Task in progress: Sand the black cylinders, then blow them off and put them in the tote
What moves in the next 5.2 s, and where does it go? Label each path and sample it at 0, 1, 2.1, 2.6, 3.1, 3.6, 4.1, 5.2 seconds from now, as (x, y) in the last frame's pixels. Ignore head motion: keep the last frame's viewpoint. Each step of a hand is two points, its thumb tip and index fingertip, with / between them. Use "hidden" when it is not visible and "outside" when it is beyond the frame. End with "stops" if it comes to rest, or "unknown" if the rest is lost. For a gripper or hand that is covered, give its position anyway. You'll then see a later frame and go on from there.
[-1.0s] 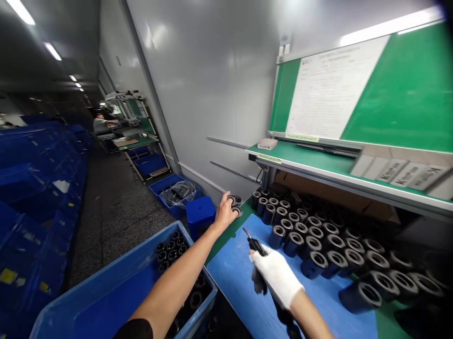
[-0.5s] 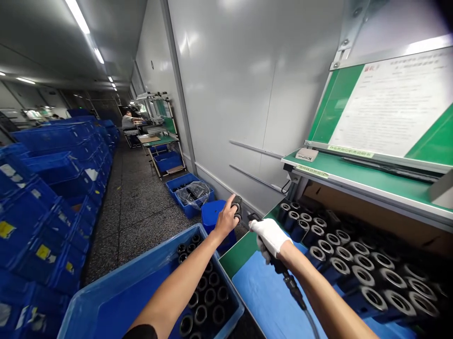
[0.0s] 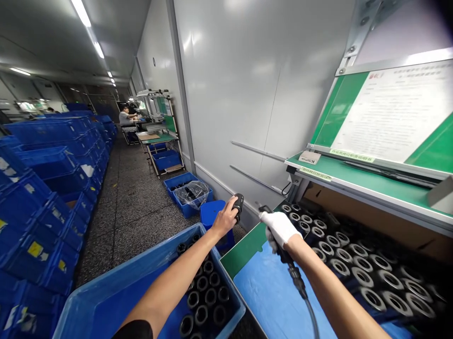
black air blow gun: (272, 224) (279, 244) (238, 281) (253, 289) (271, 310) outside hidden (256, 230)
pair of black cylinders: (237, 207) (230, 204) (136, 260) (168, 297) (182, 291) hidden hidden hidden
glossy black cylinder: hidden hidden hidden hidden hidden (325, 254) (327, 258) (231, 219)
glossy black cylinder: hidden hidden hidden hidden hidden hidden (329, 254) (233, 210)
left hand: (233, 218)/(241, 217) (221, 205)/(223, 205) (148, 271)/(151, 258) (179, 308)/(179, 298) unknown
right hand: (259, 216)/(258, 229) (267, 227)/(262, 240) (230, 279)/(238, 313) (245, 288)/(250, 321) (262, 304)/(265, 338) (358, 334)/(331, 331) unknown

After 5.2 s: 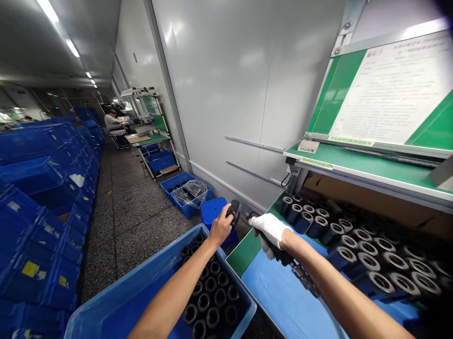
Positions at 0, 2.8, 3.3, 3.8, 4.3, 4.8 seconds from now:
black air blow gun: (260, 229) hidden hidden (298, 307) (296, 302) (287, 299)
glossy black cylinder: (233, 218) (250, 247) (254, 243) (257, 240) (244, 234) (240, 234)
glossy black cylinder: (234, 208) (251, 231) (255, 229) (253, 224) (239, 229) (233, 230)
left hand: (224, 223)/(234, 218) (247, 243)/(248, 225) (250, 241)/(254, 229) (250, 236)/(248, 222) (236, 238)/(238, 229) (229, 240)/(230, 230)

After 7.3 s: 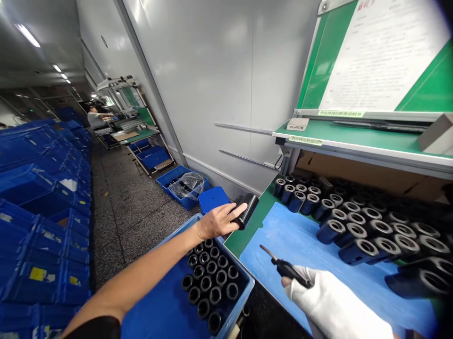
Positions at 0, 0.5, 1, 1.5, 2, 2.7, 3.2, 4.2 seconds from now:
black air blow gun: (290, 273) (292, 265) (294, 258) (374, 286) outside hidden hidden hidden
glossy black cylinder: (246, 212) (235, 215) (237, 252) (319, 267) outside outside outside hidden
glossy black cylinder: (237, 206) (225, 205) (232, 229) (259, 239) (297, 268) (301, 258) stops
left hand: (231, 211)/(221, 218) (209, 200)/(200, 208) (213, 266)/(219, 264) (259, 265)/(272, 271) (302, 262)/(304, 265) (346, 267)/(325, 246) unknown

